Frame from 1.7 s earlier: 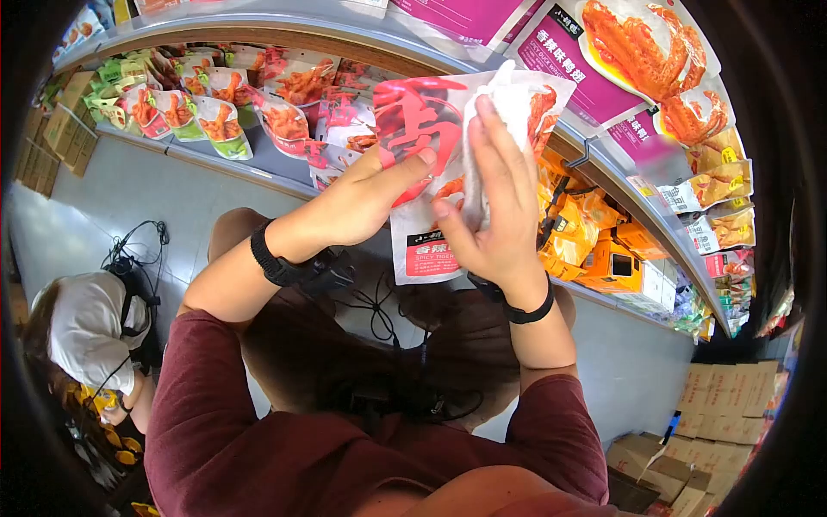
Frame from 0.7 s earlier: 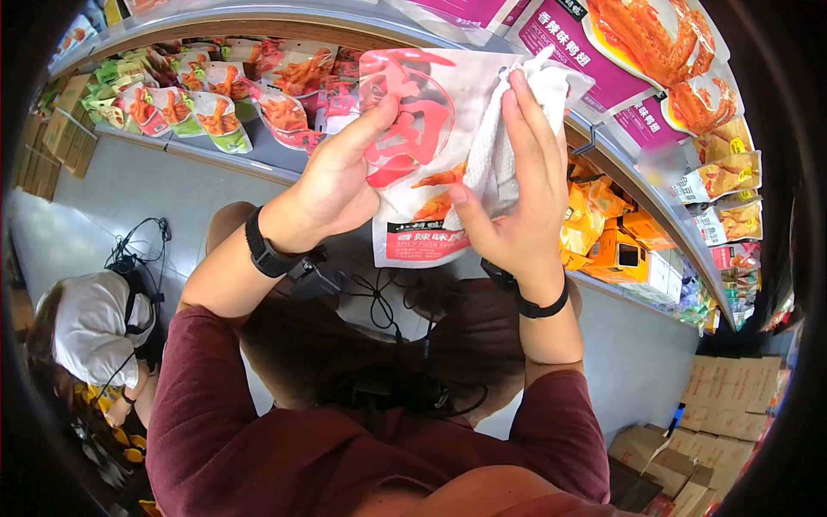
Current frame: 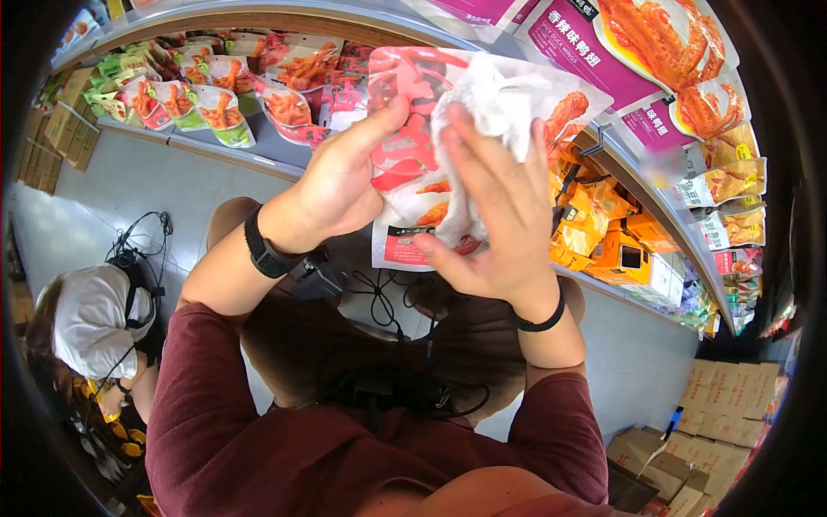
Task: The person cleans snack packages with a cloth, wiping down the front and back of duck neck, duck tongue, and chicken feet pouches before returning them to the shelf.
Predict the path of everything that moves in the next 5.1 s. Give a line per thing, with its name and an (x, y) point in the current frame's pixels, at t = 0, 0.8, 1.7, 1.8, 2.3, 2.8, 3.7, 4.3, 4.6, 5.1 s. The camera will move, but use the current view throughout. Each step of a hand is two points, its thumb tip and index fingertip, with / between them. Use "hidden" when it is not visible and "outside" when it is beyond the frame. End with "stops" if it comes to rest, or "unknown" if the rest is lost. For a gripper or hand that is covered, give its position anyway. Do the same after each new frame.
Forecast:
pink and white chicken feet pouch: (459, 153) (457, 155) (452, 147) (454, 154) (452, 154) (443, 145) (443, 145) (445, 139) (445, 147) (490, 160)
white cloth: (488, 119) (526, 125) (509, 116) (513, 106) (500, 122) (489, 125) (522, 130) (504, 121) hidden hidden
left hand: (392, 93)/(443, 92) (390, 95)/(446, 95) (397, 103)/(440, 104) (407, 110)/(448, 109) (394, 97)/(436, 97) (372, 84)/(417, 79) (360, 79)/(418, 70) (413, 143)/(440, 134) (458, 273)/(521, 198) (428, 192)/(449, 136)
right hand: (429, 227)/(464, 126) (449, 195)/(509, 96) (428, 187)/(471, 93) (428, 180)/(481, 84) (427, 191)/(470, 107) (428, 187)/(465, 105) (461, 161)/(546, 85) (391, 255)/(485, 112) (516, 165)/(472, 146) (613, 154)/(591, 131)

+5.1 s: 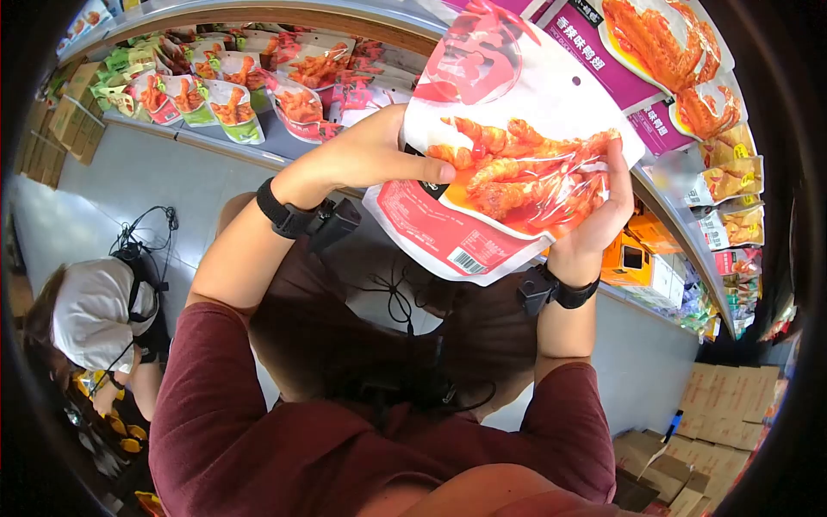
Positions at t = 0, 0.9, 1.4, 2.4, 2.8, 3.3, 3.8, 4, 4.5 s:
pink and white chicken feet pouch: (507, 153) (504, 130) (483, 121) (430, 58) (443, 53) (461, 64) (470, 92) (476, 109) (448, 58)
white cloth: hidden (562, 152) (529, 139) (541, 79) (488, 97) (430, 125) (470, 92) (479, 87) (548, 89)
left hand: (450, 181)/(468, 130) (469, 167)/(475, 137) (462, 132)/(464, 110) (388, 72)/(396, 44) (396, 92)/(419, 66) (384, 86)/(436, 82) (421, 103)/(449, 104) (445, 124)/(467, 125) (352, 64)/(389, 53)
right hand: (618, 149)/(598, 127) (526, 162)/(574, 101) (505, 163)/(532, 110) (525, 134)/(542, 83) (452, 181)/(448, 121) (428, 196)/(397, 153) (455, 169)/(437, 116) (481, 151)/(489, 88) (528, 139)/(539, 97)

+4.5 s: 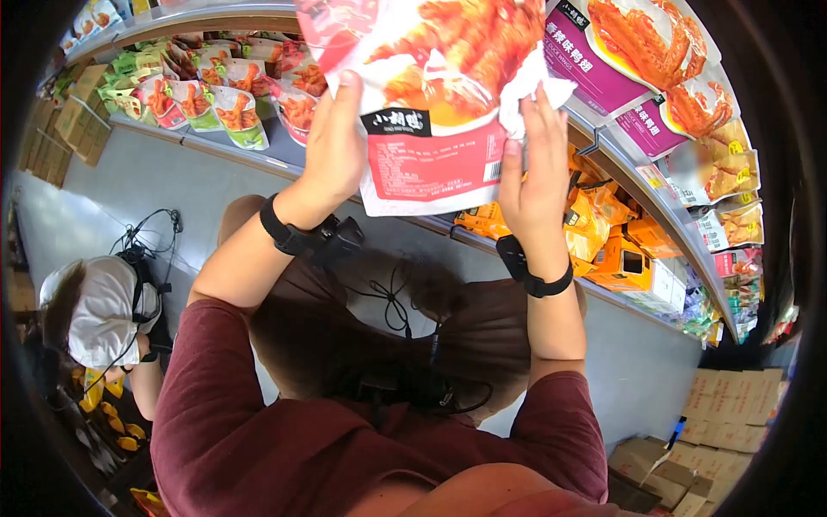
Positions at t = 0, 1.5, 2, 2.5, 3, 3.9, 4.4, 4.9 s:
pink and white chicken feet pouch: (437, 65) (432, 85) (425, 84) (411, 83) (406, 79) (254, 52) (289, 174) (235, 152)
white cloth: (532, 90) (603, 210) (564, 182) (497, 184) (563, 157) (460, 168) (423, 178) (304, 153)
left hand: (347, 71)/(383, 61) (376, 84)/(434, 87) (386, 104)/(410, 89) (362, 87)/(415, 86) (363, 85)/(416, 82) (281, 82)/(271, 44) (282, 184)/(288, 160) (226, 116)/(220, 110)
right hand: (515, 139)/(524, 99) (595, 218)/(628, 173) (548, 164)/(565, 147) (479, 214)/(495, 191) (551, 179)/(578, 163) (472, 173)/(467, 158) (400, 158)/(398, 135) (279, 124)/(291, 125)

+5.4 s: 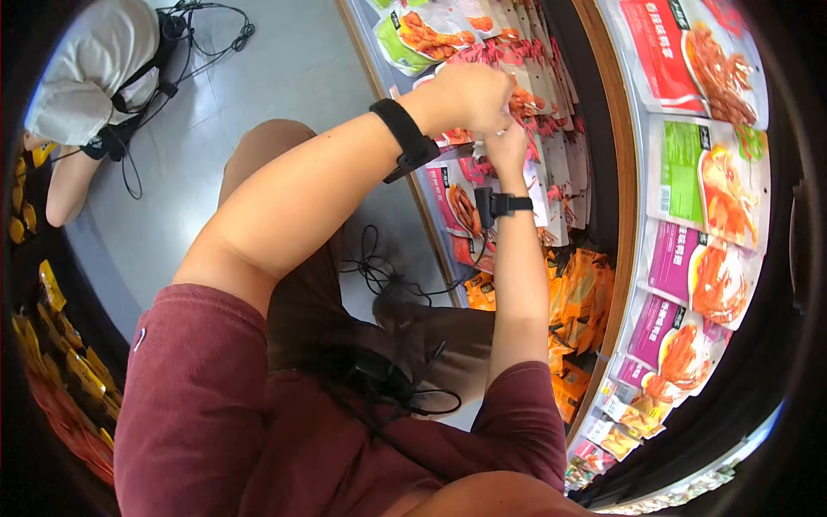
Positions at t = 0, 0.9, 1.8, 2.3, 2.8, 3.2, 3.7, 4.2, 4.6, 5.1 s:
pink and white chicken feet pouch: (468, 90) (457, 85) (410, 180) (410, 180) (410, 180) (410, 180) (429, 61) (490, 114) (463, 111) (474, 110)
white cloth: (481, 150) (499, 144) (593, 260) (623, 369) (443, 221) (350, 180) (384, 167) (426, 153) (439, 147) (437, 137)
pink and white chicken feet pouch: hidden hidden (567, 220) (606, 347) (554, 184) (447, 23) (506, 18) (534, 55) (549, 62) (551, 51)
left hand: (509, 115)/(499, 99) (463, 147)/(456, 134) (519, 177)/(543, 117) (562, 299)/(593, 288) (511, 11)/outside outside outside outside (555, 6)/outside (549, 8)/outside
right hand: (477, 121)/(489, 121) (493, 119)/(502, 117) (622, 254)/(627, 243) (647, 367)/(667, 353) (447, 194)/(455, 184) (349, 149)/(350, 153) (374, 125)/(366, 123) (451, 140)/(440, 133) (452, 130)/(451, 127) (445, 126)/(444, 121)

